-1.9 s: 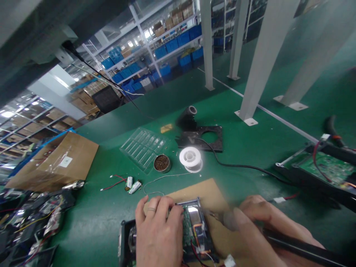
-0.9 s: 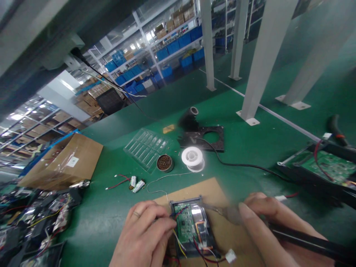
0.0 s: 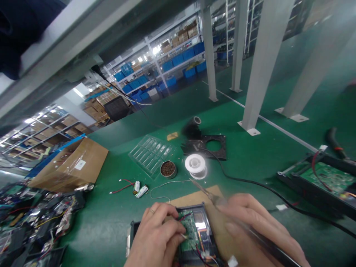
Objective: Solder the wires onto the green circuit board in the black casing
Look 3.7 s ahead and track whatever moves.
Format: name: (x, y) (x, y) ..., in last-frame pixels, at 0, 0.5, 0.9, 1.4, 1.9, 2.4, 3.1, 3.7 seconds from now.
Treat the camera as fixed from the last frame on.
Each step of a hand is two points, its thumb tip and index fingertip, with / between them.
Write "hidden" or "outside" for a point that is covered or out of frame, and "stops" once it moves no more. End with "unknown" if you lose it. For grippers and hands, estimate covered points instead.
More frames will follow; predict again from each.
soldering iron with black handle: (245, 228) (241, 224) (228, 232) (201, 233) (212, 230) (209, 226) (202, 229) (212, 224)
black casing with green circuit board: (175, 237) (175, 237) (174, 241) (172, 247) (172, 246) (172, 249) (171, 243) (173, 244)
left hand: (175, 228)/(184, 233) (176, 223)/(181, 225) (176, 224)/(181, 227) (178, 224)/(182, 227) (178, 224)/(183, 229) (184, 232)/(188, 237) (179, 226)/(184, 231) (181, 228)/(187, 232)
right hand: (232, 220)/(221, 212) (234, 225)/(221, 198) (211, 220)/(196, 216) (192, 222)/(183, 234) (204, 226)/(193, 231) (209, 219)/(191, 219) (199, 227)/(190, 234) (210, 224)/(197, 221)

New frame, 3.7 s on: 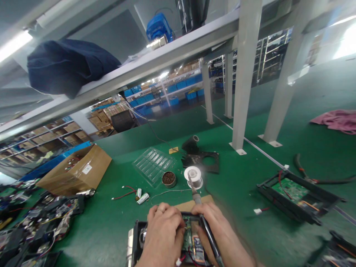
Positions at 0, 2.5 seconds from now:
left hand: (179, 229)/(183, 232) (179, 217)/(182, 220)

